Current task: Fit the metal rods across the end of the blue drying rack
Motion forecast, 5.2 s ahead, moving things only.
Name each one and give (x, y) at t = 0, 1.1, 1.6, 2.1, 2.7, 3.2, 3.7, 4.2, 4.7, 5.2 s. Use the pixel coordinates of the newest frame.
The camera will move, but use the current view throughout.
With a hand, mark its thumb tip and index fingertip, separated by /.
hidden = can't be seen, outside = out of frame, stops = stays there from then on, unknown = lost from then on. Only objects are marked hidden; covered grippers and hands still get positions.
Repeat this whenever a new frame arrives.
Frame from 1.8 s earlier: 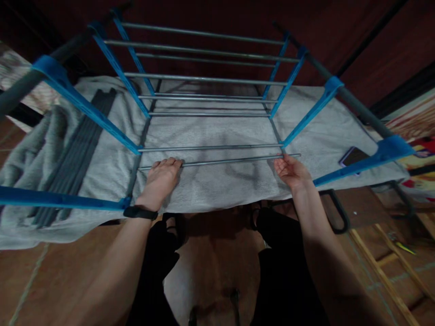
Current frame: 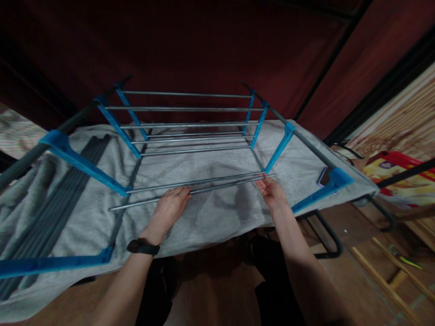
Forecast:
gray metal rod: (192, 192) (212, 188) (215, 188) (217, 188) (215, 188) (215, 190) (215, 190) (213, 189) (209, 188) (196, 188)
right hand: (264, 177)/(267, 176) (273, 178)/(275, 176) (270, 175)/(271, 171) (270, 174)/(271, 172) (270, 177)/(270, 172) (271, 178)/(272, 173) (270, 177)/(271, 173) (270, 178)/(270, 173) (267, 175)/(268, 173) (263, 176)/(264, 171)

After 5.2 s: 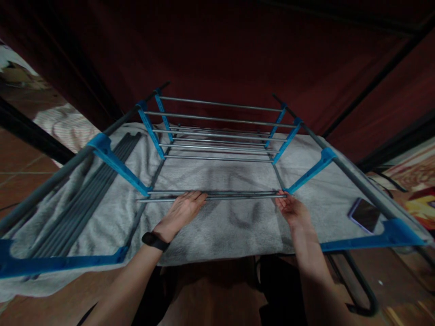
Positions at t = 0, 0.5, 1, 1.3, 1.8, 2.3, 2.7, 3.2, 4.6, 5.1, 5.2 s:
gray metal rod: (213, 198) (202, 200) (208, 198) (230, 197) (232, 198) (219, 200) (214, 201) (234, 198) (200, 201) (201, 200) (205, 200)
right hand: (285, 196)/(287, 192) (272, 192)/(274, 190) (272, 192)/(275, 191) (285, 195)/(288, 193) (283, 197)/(285, 193) (270, 197)/(272, 193) (267, 197)/(269, 194) (285, 197)/(287, 194) (260, 199)/(262, 195) (262, 196)/(265, 194) (265, 195)/(267, 194)

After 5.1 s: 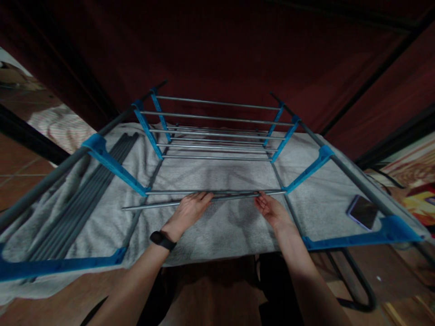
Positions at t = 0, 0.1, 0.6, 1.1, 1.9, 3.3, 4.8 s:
gray metal rod: (200, 200) (204, 200) (212, 198) (214, 198) (217, 199) (217, 197) (220, 185)
left hand: (209, 203)/(213, 199) (208, 202)/(212, 200) (208, 203)/(209, 200) (207, 202)/(208, 200) (208, 204)/(211, 201) (205, 201)/(213, 197) (164, 172)/(156, 167)
right hand: (261, 195)/(263, 193) (263, 194)/(265, 193) (269, 195)/(271, 192) (270, 195)/(273, 192) (268, 196)/(270, 193) (269, 195)/(271, 192) (274, 194)/(276, 191)

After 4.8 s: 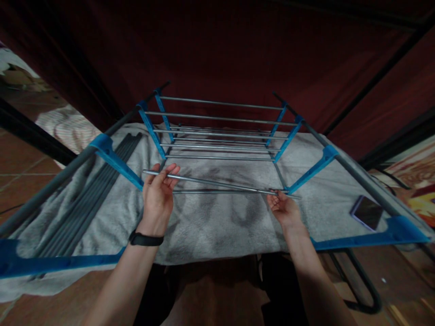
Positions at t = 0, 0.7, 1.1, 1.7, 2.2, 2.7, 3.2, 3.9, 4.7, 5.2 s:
gray metal rod: (224, 185) (216, 182) (210, 179) (199, 175) (189, 173) (175, 167) (172, 166) (162, 162) (161, 145) (167, 137)
left hand: (168, 171)/(160, 167) (169, 165)/(168, 166) (179, 165)/(176, 164) (179, 165)/(176, 162) (164, 159)/(164, 158) (180, 163)/(174, 156) (182, 165)/(174, 156) (185, 168)/(176, 156) (212, 183)/(201, 167) (216, 185)/(207, 167)
right hand: (277, 194)/(279, 191) (276, 194)/(278, 191) (272, 195)/(276, 191) (272, 197)/(274, 194) (267, 199)/(271, 196) (261, 200)/(261, 196) (252, 202)/(250, 199) (246, 205)/(241, 201) (233, 212)/(226, 209) (231, 214)/(224, 209)

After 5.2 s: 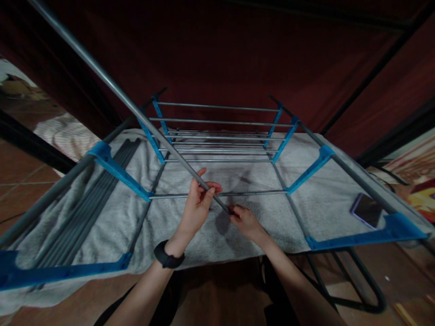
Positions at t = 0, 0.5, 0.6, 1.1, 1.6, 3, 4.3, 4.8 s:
gray metal rod: (165, 142) (177, 133) (181, 131) (209, 123) (220, 143) (217, 195) (234, 202) (236, 202)
left hand: (215, 188)/(205, 171) (216, 190)/(209, 172) (216, 191)/(209, 172) (209, 189)/(207, 172) (200, 189)/(199, 179) (197, 207)/(199, 203) (187, 211)/(192, 210) (187, 210)/(194, 208)
right hand: (232, 217)/(224, 212) (233, 215)/(225, 210) (233, 214)/(226, 209) (240, 205)/(235, 201) (245, 201)/(240, 198) (262, 190)/(264, 186) (285, 199)/(287, 195) (287, 199)/(289, 196)

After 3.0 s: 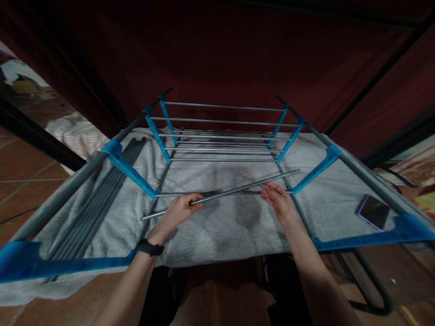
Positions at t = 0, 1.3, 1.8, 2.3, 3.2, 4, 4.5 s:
gray metal rod: (222, 194) (239, 201) (240, 201) (243, 200) (246, 199) (241, 192) (238, 191)
left hand: (203, 205)/(204, 201) (193, 209)/(197, 208) (192, 208)/(199, 206) unknown
right hand: (267, 189)/(269, 186) (290, 198)/(292, 195) (291, 199)/(294, 196) (294, 198)/(296, 194) (297, 195)/(301, 198) (296, 197)/(299, 193) (294, 196)/(296, 192)

